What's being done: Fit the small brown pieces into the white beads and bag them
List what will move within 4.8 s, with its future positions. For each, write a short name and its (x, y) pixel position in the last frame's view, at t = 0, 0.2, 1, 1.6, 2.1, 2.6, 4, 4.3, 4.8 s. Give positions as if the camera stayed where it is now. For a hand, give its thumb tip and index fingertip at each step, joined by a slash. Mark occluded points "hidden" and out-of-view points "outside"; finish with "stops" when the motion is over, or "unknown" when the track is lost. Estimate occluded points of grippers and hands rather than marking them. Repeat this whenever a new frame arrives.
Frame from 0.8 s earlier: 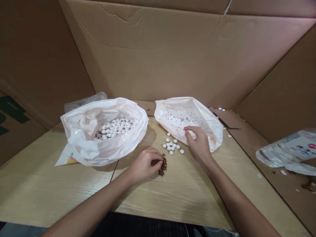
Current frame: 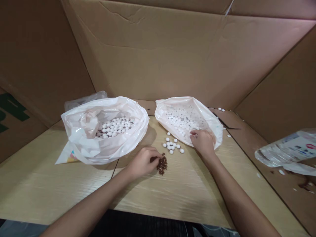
white bead: hidden hidden (168, 139) (165, 145) (163, 150) (163, 151) (163, 152) (163, 153) (169, 140)
left hand: (159, 158)/(165, 162) (158, 159)/(165, 162) (161, 159)/(164, 162) (162, 152)/(161, 156) (161, 149)/(161, 154) (161, 149)/(161, 155) (161, 152)/(161, 153) (161, 152)/(160, 153) (155, 157)/(159, 157)
right hand: (192, 135)/(190, 134) (192, 135)/(190, 134) (169, 142)/(167, 143) (165, 145)/(165, 146) (163, 147)/(165, 152) (163, 148)/(165, 153) (162, 149)/(164, 156) (163, 150)/(164, 156) (170, 141)/(169, 141)

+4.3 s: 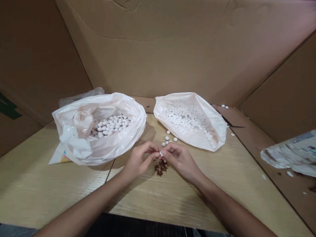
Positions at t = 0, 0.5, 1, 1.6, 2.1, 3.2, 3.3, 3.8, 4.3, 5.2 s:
white bead: (161, 154) (168, 140) hidden hidden hidden hidden hidden hidden hidden hidden
white bead: hidden hidden hidden hidden (173, 134) (162, 151) (162, 151) (161, 153) (165, 146) hidden
left hand: (159, 153)/(158, 154) (153, 158)/(157, 158) (154, 159)/(156, 161) (156, 158)/(156, 162) (159, 152)/(158, 154) (162, 154)/(159, 152) (162, 154)/(159, 153) (161, 155)/(159, 156) (161, 153)/(160, 151) (157, 152)/(160, 154)
right hand: (160, 151)/(162, 157) (169, 141)/(168, 140) (179, 135)/(175, 133) (185, 134)/(180, 132) (173, 136)/(173, 134) (163, 150)/(162, 152) (163, 151)/(162, 153) (161, 153)/(161, 156) (165, 146)/(164, 146) (188, 134)/(186, 133)

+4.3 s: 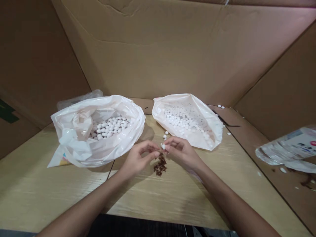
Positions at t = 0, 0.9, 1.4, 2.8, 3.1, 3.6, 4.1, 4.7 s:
white bead: hidden hidden (174, 135) (161, 149) (162, 149) (160, 150) (160, 151) (169, 134)
left hand: (160, 153)/(159, 151) (157, 152)/(159, 154) (154, 157)/(159, 159) (161, 154)/(160, 155) (160, 154)/(160, 155) (158, 153)/(157, 153) (159, 154)/(157, 154) (159, 158)/(161, 158)
right hand: (164, 146)/(163, 146) (186, 135)/(184, 133) (174, 136)/(173, 136) (162, 148)/(161, 150) (162, 148)/(161, 151) (162, 149)/(159, 152) (161, 150)/(159, 154) (168, 138)/(166, 137)

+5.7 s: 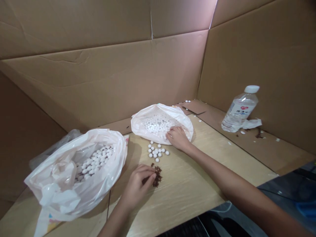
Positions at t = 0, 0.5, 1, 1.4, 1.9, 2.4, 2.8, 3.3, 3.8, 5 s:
white bead: hidden hidden hidden (151, 154) (150, 163) (149, 164) (149, 166) (149, 167) (148, 172) (143, 165)
left hand: (156, 174)/(159, 181) (156, 174)/(160, 179) (151, 170)/(154, 168) (148, 167)/(148, 165) (147, 168)/(143, 161) (151, 169)/(146, 164) (151, 170)/(147, 167) (150, 171)/(146, 171) (151, 172)/(144, 173) (143, 170)/(144, 162)
right hand: (167, 134)/(168, 136) (165, 133)/(165, 133) (159, 136)/(157, 135) (150, 156)/(150, 154) (149, 163)/(149, 163) (147, 166)/(149, 165) (148, 166)/(149, 166) (148, 168)/(150, 168) (148, 171)/(150, 171) unknown

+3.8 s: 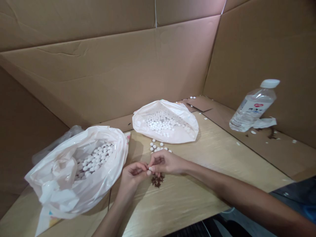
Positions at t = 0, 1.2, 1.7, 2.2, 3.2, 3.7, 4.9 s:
white bead: (149, 172) (144, 166) (142, 165) (142, 164) (147, 161) hidden hidden
left hand: (152, 172)/(146, 173) (144, 170)/(145, 161) (144, 169)/(144, 162) (143, 168)/(142, 161) (147, 169)/(149, 162) (150, 169)/(155, 166) (146, 162)/(147, 164)

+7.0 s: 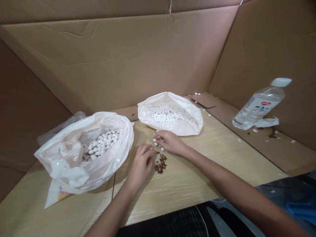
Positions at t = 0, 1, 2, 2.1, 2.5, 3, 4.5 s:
left hand: (151, 156)/(159, 153) (155, 157)/(160, 158) stops
right hand: (157, 140)/(154, 141) (174, 128)/(170, 127) (171, 127)/(168, 127) (171, 127)/(168, 127) (170, 127)/(165, 127) (170, 126)/(164, 124) (172, 126)/(167, 125)

